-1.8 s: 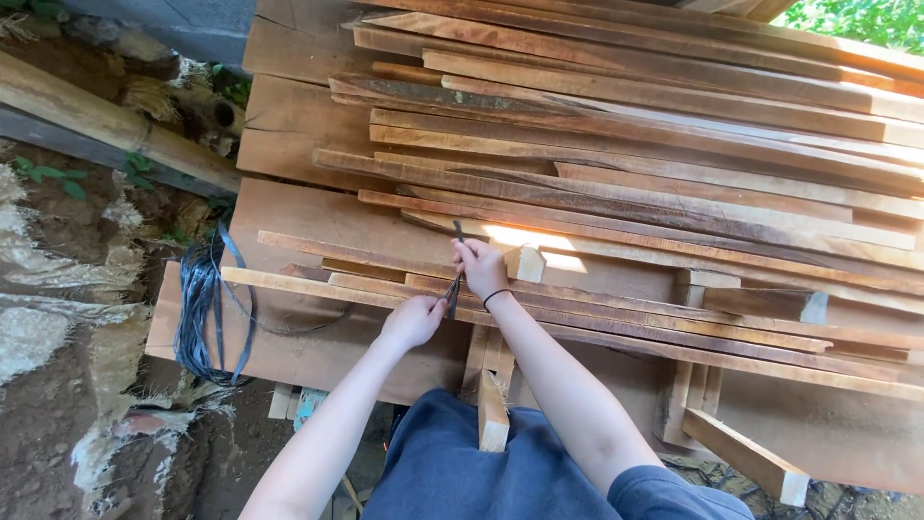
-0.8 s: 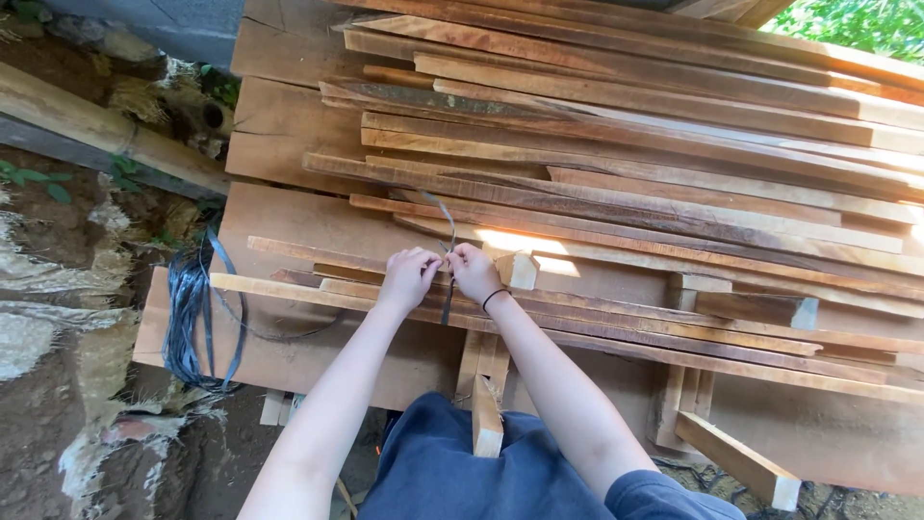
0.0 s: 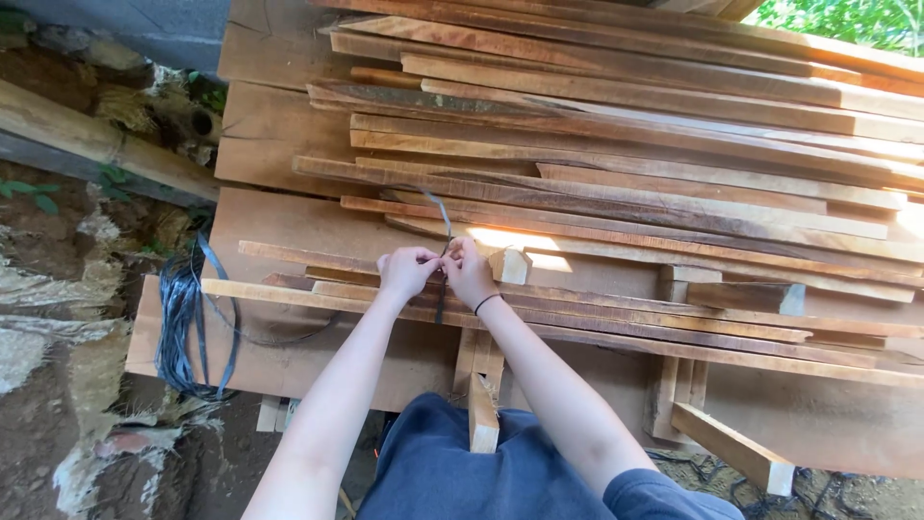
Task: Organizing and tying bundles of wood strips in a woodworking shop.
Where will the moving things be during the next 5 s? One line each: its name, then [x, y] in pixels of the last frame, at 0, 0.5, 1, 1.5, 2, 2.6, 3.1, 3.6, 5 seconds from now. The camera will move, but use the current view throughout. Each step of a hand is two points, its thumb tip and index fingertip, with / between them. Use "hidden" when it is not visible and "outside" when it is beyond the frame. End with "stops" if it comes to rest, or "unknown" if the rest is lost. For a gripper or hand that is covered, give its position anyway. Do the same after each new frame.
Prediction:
black plastic tie strap: [282, 341] [282, 341] [282, 341] [282, 341] [257, 354] [230, 367] [209, 357] [230, 343] [582, 370]
left hand: [438, 263]/[439, 261] [440, 260]/[438, 261] [447, 245]/[442, 255] [439, 225]/[433, 229] [323, 250]/[328, 245] [225, 359]/[217, 353] [214, 349]/[209, 351] [211, 355]/[215, 356] [530, 259]/[524, 247]
right hand: [447, 258]/[450, 249] [452, 269]/[447, 265] [447, 270]/[449, 269] [460, 294]/[461, 293] [424, 283]/[426, 268] [256, 358]/[261, 344] [234, 369]/[241, 358] [241, 355]/[252, 345] [567, 287]/[556, 292]

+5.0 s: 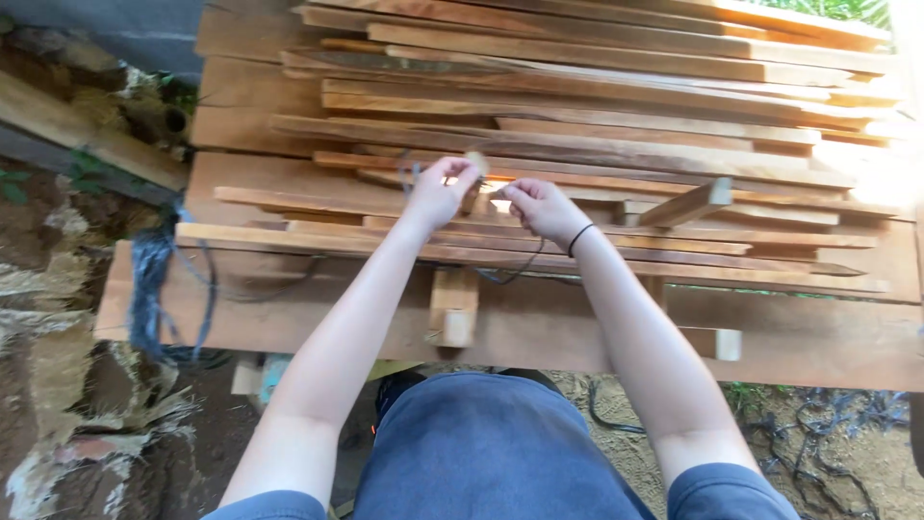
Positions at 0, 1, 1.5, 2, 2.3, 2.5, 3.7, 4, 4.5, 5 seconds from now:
black plastic tie strap: [527, 253] [549, 332] [569, 314] [567, 319] [629, 208] [616, 211] [603, 218] [606, 225] [598, 222] [606, 220]
left hand: [477, 171]/[471, 164] [568, 235]/[558, 222] [585, 228]/[564, 234] [590, 227]/[588, 240] [619, 209]/[614, 220] [602, 213]/[600, 226] [595, 210]/[591, 223] [596, 220]/[590, 222] [595, 219]/[587, 220] [590, 207]/[587, 223]
right hand: [510, 189]/[501, 197] [563, 337]/[564, 339] [579, 292]/[577, 288] [566, 310]/[560, 314] [617, 280]/[611, 289] [622, 250]/[609, 256] [600, 215]/[595, 214] [605, 212]/[600, 217] [595, 231]/[588, 233] [616, 210]/[604, 213]

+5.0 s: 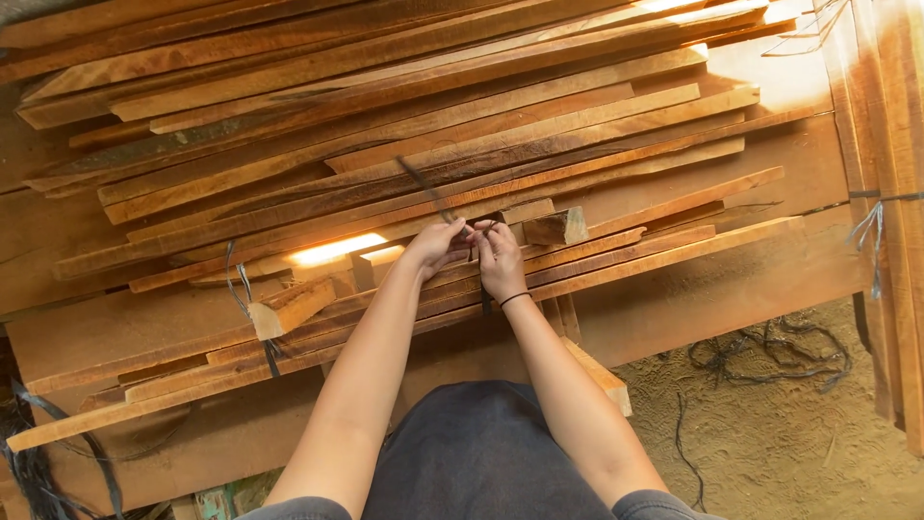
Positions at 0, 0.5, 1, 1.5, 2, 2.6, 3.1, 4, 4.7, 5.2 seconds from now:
bundle of wood strips: [433, 305] [433, 305] [433, 305] [433, 305] [433, 305] [433, 305] [433, 305] [433, 305] [424, 318] [425, 338]
black plastic tie strap: [474, 243] [476, 263] [464, 247] [475, 243] [482, 251] [478, 257] [478, 261] [483, 278] [489, 324] [489, 324]
left hand: [464, 216]/[470, 229] [465, 220]/[472, 234] [454, 222]/[459, 240] [467, 260]/[479, 249] [472, 255]/[473, 248] [474, 255]/[476, 252] [472, 254]/[475, 249] [472, 236]/[463, 243] [412, 279]/[407, 285] [421, 315]/[416, 321]
right hand: [477, 233]/[466, 240] [481, 285]/[483, 293] [469, 248]/[477, 249] [474, 245]/[471, 248] [476, 246]/[479, 246] [484, 259]/[482, 255] [478, 265]/[477, 260] [488, 293]/[485, 289] [452, 263]/[487, 268] [473, 302]/[487, 297]

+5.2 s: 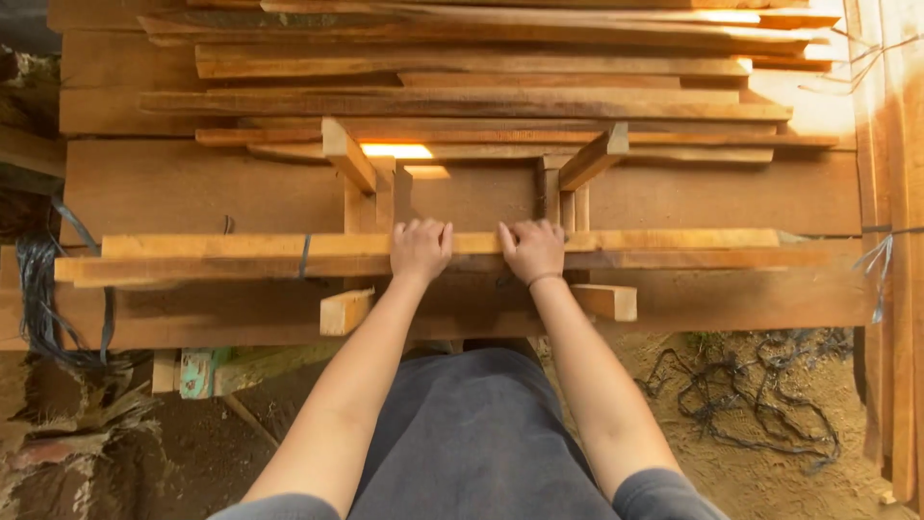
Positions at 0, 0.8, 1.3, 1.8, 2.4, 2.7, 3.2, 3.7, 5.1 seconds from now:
bundle of wood strips: [448, 250] [441, 257] [443, 213] [446, 217] [439, 222] [434, 243] [432, 263] [422, 238] [422, 215]
left hand: [449, 230]/[441, 240] [387, 257]/[422, 276] [405, 178]/[428, 202] [408, 198]/[417, 232] [406, 205]/[417, 233] [390, 233]/[403, 256] [403, 250]/[417, 265] [375, 230]/[403, 241] [347, 212]/[384, 232]
right hand: [499, 231]/[512, 237] [448, 232]/[479, 240] [454, 201]/[475, 182] [460, 188]/[483, 206] [466, 179]/[492, 204] [475, 215]/[494, 226] [443, 242]/[474, 248] [448, 259]/[472, 220] [465, 192]/[473, 187]

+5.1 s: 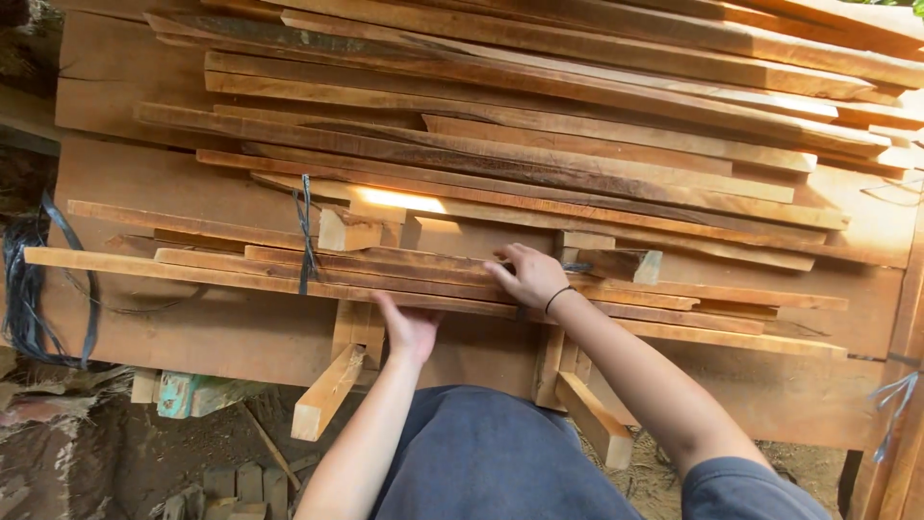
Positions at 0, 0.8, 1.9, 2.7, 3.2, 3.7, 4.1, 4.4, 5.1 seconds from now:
bundle of wood strips: [440, 282] [443, 292] outside outside outside outside outside outside outside
left hand: [362, 279]/[397, 285] [342, 310]/[386, 296] outside/[695, 453] outside outside outside outside outside outside
right hand: [491, 265]/[499, 254] [481, 268]/[508, 267] outside outside outside outside [919, 419]/outside [920, 432]/outside outside

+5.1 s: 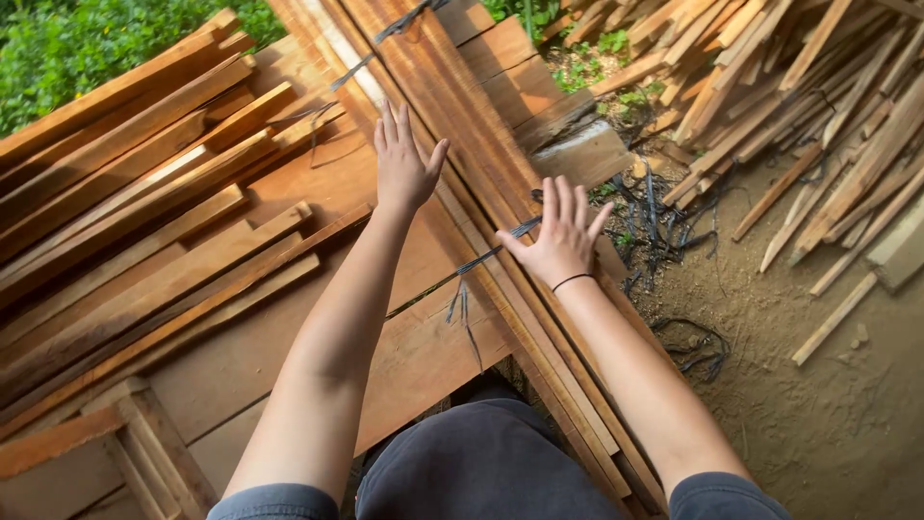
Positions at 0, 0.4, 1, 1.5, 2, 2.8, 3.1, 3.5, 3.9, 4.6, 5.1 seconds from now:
thin pale wood strip: hidden hidden [38, 264] [38, 264] [38, 264] [38, 264] [38, 264] [39, 270] [80, 282] [98, 339] [98, 339]
bark-edged wood strip: hidden hidden [36, 293] [36, 293] [36, 293] [36, 293] [36, 293] [32, 300] [72, 312] [74, 369] [74, 369]
light brown wood strip: hidden hidden [18, 250] [18, 250] [18, 250] [18, 250] [18, 250] [18, 250] [18, 250] [2, 267] outside
left hand: [445, 141]/[400, 107] [260, 201]/[200, 180] outside outside outside outside outside outside outside outside outside
right hand: [499, 234]/[545, 177] [362, 240]/[380, 184] [33, 388]/[29, 336] outside outside/[14, 389] [32, 383]/[57, 361] outside/[6, 328] [47, 280]/[31, 255] [71, 297]/[55, 275] outside outside

